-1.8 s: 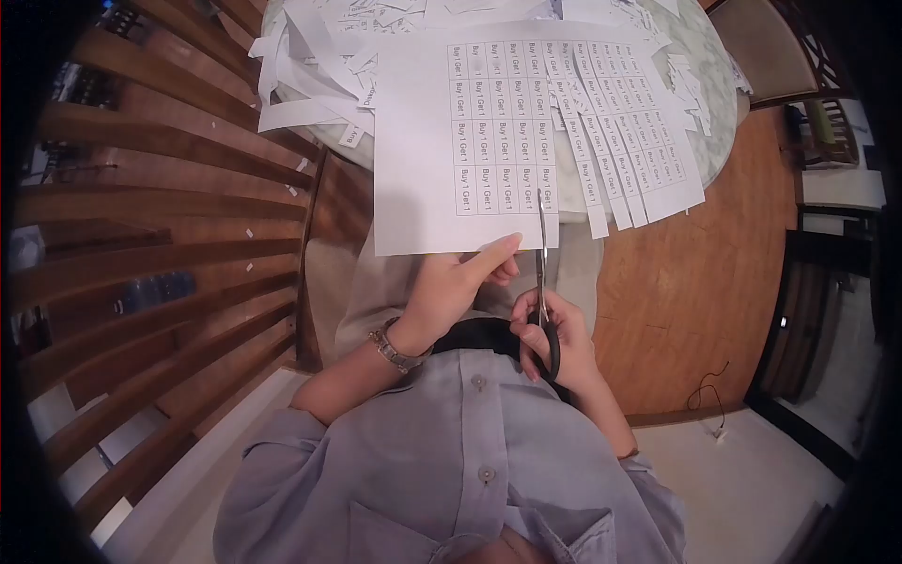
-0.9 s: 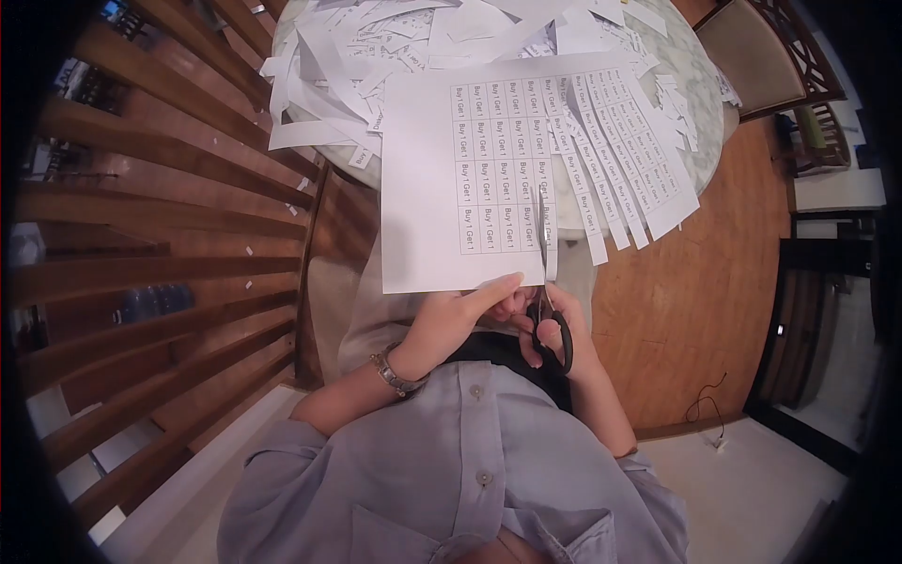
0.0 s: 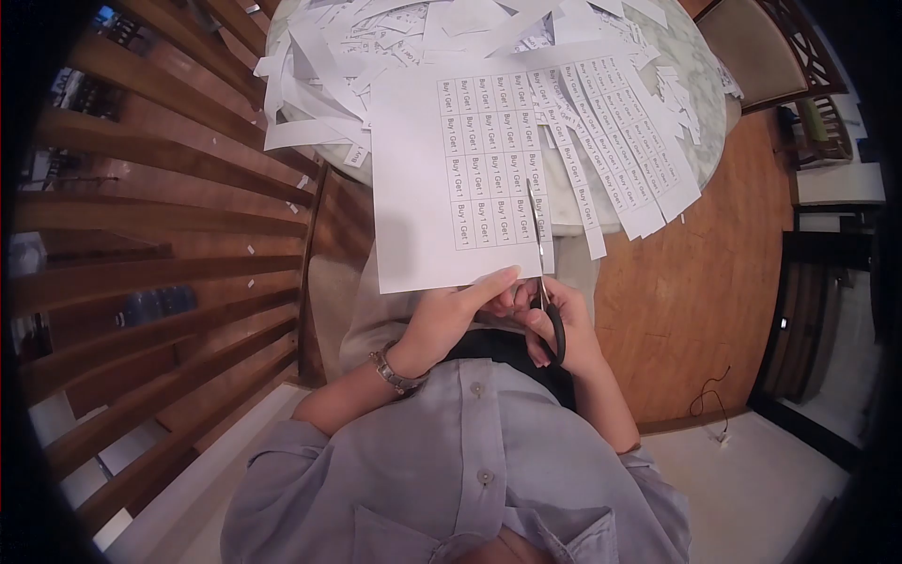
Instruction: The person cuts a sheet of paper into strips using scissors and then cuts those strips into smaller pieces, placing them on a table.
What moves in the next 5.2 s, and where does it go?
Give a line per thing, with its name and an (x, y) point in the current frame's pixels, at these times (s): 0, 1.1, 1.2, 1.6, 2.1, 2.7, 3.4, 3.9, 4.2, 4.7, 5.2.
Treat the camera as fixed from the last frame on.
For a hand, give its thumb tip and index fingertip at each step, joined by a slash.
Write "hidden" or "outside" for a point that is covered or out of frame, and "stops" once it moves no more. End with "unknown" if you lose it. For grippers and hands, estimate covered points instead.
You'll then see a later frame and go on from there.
black-handled scissors: (543, 275) (542, 238) (542, 234) (539, 229) (537, 206) (549, 194) (552, 168) (550, 161) (547, 161) (565, 176) (569, 159)
printed "Buy 1 Get 1" paper sheet: hidden (519, 170) (519, 168) (518, 165) (524, 169) (531, 173) (531, 170) (529, 170) (527, 170) (531, 179) (537, 184)
right hand: (522, 309)/(518, 304) (534, 259)/(508, 259) (538, 253)/(508, 252) (520, 248)/(504, 247) (515, 212)/(511, 219) (549, 189)/(519, 228) (551, 155)/(524, 208) (543, 144)/(524, 198) (538, 146)/(520, 193) (587, 151)/(524, 209) (586, 130)/(525, 177)

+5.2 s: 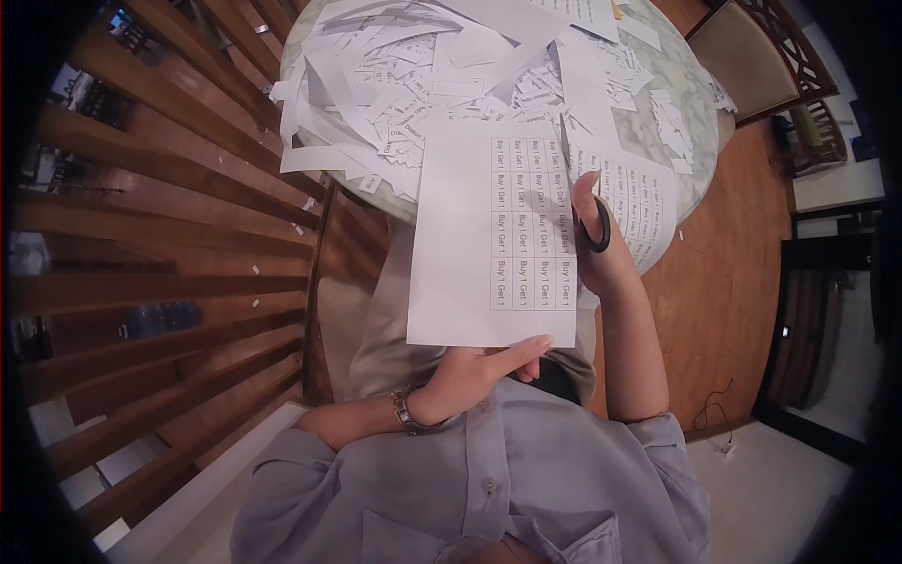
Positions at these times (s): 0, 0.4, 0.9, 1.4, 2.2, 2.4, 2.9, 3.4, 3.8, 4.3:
black-handled scissors: (575, 190) (572, 190) (583, 190) (645, 227) (577, 110) (582, 122) (623, 237) (548, 315) (536, 301) (533, 299)
printed "Buy 1 Get 1" paper sheet: (547, 214) (545, 214) (540, 204) (571, 229) (516, 130) (515, 123) (523, 138) (518, 141) (523, 159) (521, 161)
left hand: (540, 337)/(545, 339) (541, 337)/(546, 338) (536, 317)/(541, 317) (521, 348)/(530, 339) (490, 201)/(506, 208) (490, 214)/(506, 219) (475, 243)/(495, 254) (489, 242)/(498, 247) (501, 261)/(508, 264) (499, 262)/(506, 264)
right hand: (591, 165)/(534, 206) (575, 167)/(534, 205) (575, 188)/(569, 227) (629, 254)/(623, 240) (553, 148)/(593, 135) (576, 166)/(589, 156) (659, 311)/(611, 269) (549, 380)/(522, 319) (548, 362)/(510, 310) (526, 353)/(507, 314)

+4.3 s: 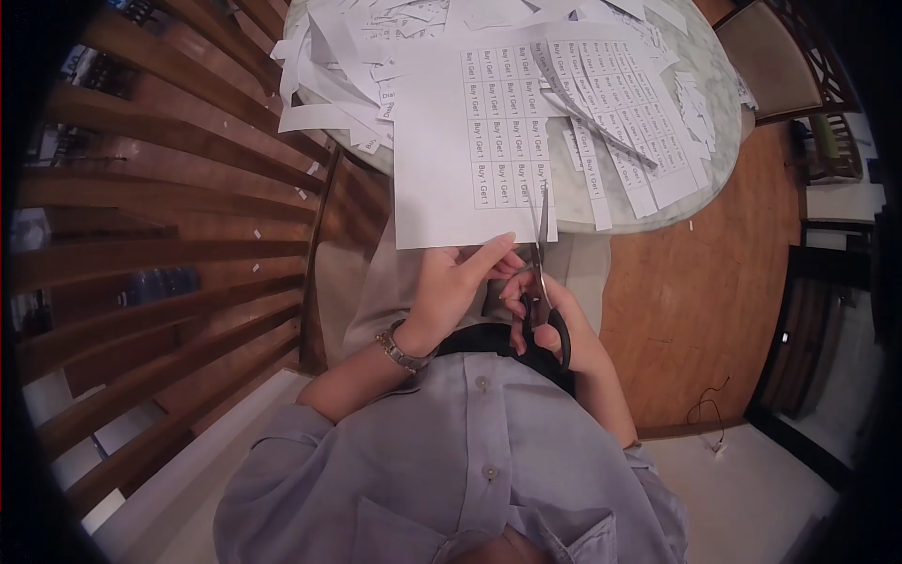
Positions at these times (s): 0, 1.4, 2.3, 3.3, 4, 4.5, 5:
black-handled scissors: (540, 276) (537, 275) (539, 262) (540, 261) (547, 246) stops
printed "Buy 1 Get 1" paper sheet: (536, 127) (528, 128) (534, 136) (537, 136) (544, 148) stops
left hand: (506, 234)/(513, 236) (510, 232)/(513, 230) (512, 242)/(517, 249) (513, 247)/(518, 254) (516, 265)/(523, 265) (519, 265)/(520, 279) (519, 267)/(520, 278)
right hand: (528, 335)/(510, 290) (504, 307)/(519, 308) (512, 293)/(515, 293) (508, 290)/(513, 289) (530, 272)/(515, 269) (533, 273)/(509, 257) (525, 268)/(513, 262)

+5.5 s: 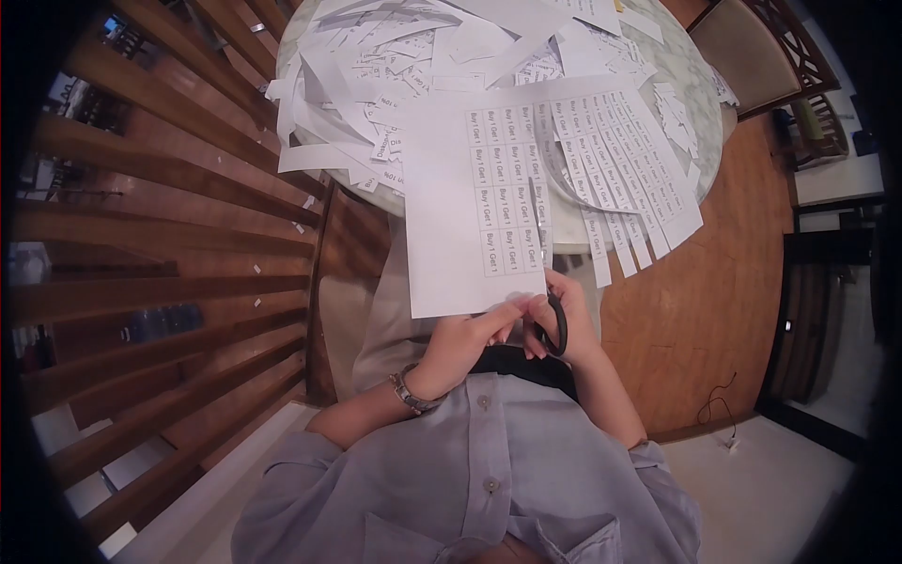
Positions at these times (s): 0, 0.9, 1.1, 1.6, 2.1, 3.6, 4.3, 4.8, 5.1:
black-handled scissors: (544, 268) (550, 251) (549, 252) (554, 239) (552, 239) (557, 234) (561, 230) stops
printed "Buy 1 Get 1" paper sheet: (537, 185) (540, 189) (539, 189) (544, 193) (542, 194) (549, 213) (546, 222) (545, 223) (551, 229)
left hand: (519, 295)/(521, 307) (528, 298)/(533, 315) (527, 298)/(534, 312) (532, 302)/(542, 312) (452, 271)/(430, 196) (476, 303)/(455, 230) (476, 314)/(458, 239) (474, 313)/(456, 241) (479, 325)/(460, 249)
right hand: (524, 290)/(508, 286) (537, 269)/(514, 266) (537, 268)/(513, 266) (546, 247)/(523, 252) (547, 249)/(523, 260) (549, 247)/(527, 251) (560, 236)/(533, 255) (547, 236)/(531, 253) (556, 226)/(538, 235)

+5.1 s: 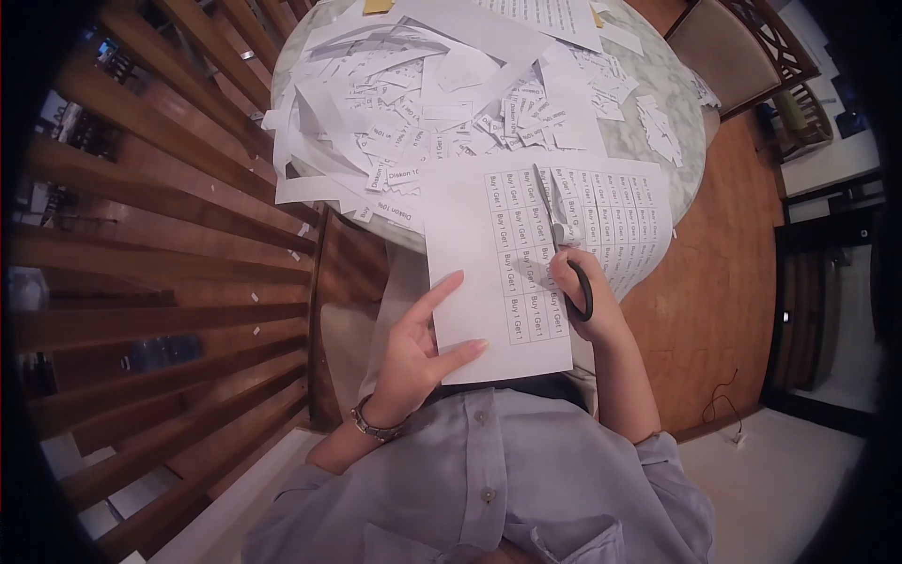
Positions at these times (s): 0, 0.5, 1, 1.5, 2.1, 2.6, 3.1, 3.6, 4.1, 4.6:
black-handled scissors: (557, 244) (554, 246) (585, 310) (705, 267) (741, 241) (787, 77) (688, 85) (570, 290) (532, 287) (522, 281)
printed "Buy 1 Get 1" paper sheet: (545, 250) (543, 250) (535, 225) (543, 226) (540, 211) (528, 111) (495, 122) (489, 125) (486, 133) (488, 133)
left hand: (483, 345)/(461, 274) (477, 339)/(456, 271) (468, 304)/(438, 236) (475, 319)/(450, 250) (479, 317)/(454, 246) (452, 239)/(398, 161) (447, 214)/(409, 167) (456, 240)/(440, 209) (453, 246)/(439, 224) (456, 252)/(442, 227)
right hand: (551, 247)/(533, 256) (541, 254)/(530, 272) (617, 351)/(569, 340) (695, 253)/(680, 256) (722, 226)/(717, 223) (768, 54)/(749, 41) (667, 66)/(654, 65) (576, 342)/(548, 310) (545, 337)/(511, 316) (520, 324)/(503, 308)

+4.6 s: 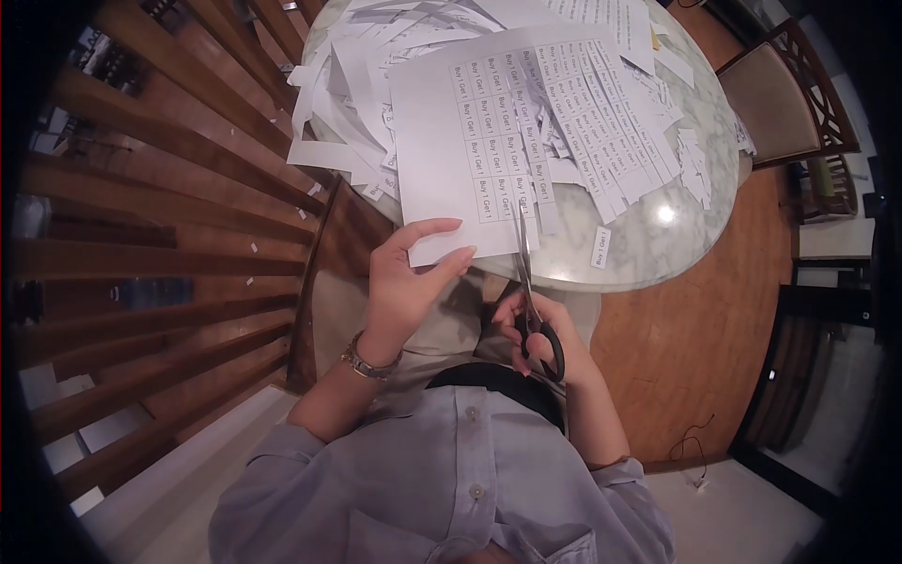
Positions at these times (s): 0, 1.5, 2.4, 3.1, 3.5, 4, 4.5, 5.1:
black-handled scissors: (528, 293) (525, 290) (528, 289) (526, 287) (529, 284) (532, 282) (533, 273) (540, 261)
printed "Buy 1 Get 1" paper sheet: (524, 133) (521, 142) (531, 156) (529, 159) (532, 170) (533, 175) (536, 181) (538, 187)
left hand: (466, 249)/(457, 220) (467, 269)/(460, 237) (466, 281)/(461, 244) (466, 285)/(457, 237) (469, 297)/(460, 240) (468, 304)/(456, 233) (473, 311)/(463, 242) (476, 319)/(468, 251)
right hand: (517, 339)/(502, 316) (526, 329)/(503, 319) (517, 332)/(500, 318) (504, 320)/(502, 317) (538, 318)/(496, 304) (521, 312)/(498, 303) (517, 301)/(500, 284) (522, 283)/(504, 272)

